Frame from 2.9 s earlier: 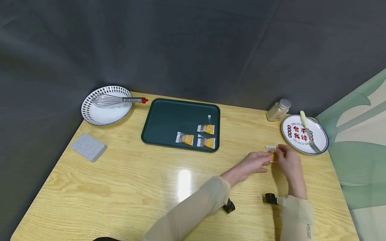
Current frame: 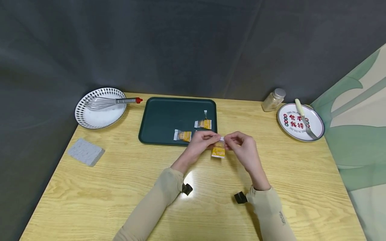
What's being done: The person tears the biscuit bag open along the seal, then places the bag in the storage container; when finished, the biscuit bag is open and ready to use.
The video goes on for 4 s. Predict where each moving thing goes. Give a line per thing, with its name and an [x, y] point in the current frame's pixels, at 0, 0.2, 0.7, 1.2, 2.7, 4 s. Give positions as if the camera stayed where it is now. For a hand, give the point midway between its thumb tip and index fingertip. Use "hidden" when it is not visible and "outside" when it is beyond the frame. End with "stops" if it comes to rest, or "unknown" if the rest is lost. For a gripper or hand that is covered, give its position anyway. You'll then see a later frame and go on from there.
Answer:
small yellow and white biscuit bag: [218, 149] [217, 148] [215, 149] [214, 148] [205, 140] [183, 121]
left hand: [224, 137] [224, 137] [224, 138] [222, 137] [213, 129] [180, 118]
right hand: [229, 139] [229, 138] [225, 139] [223, 139] [218, 147] [196, 117]

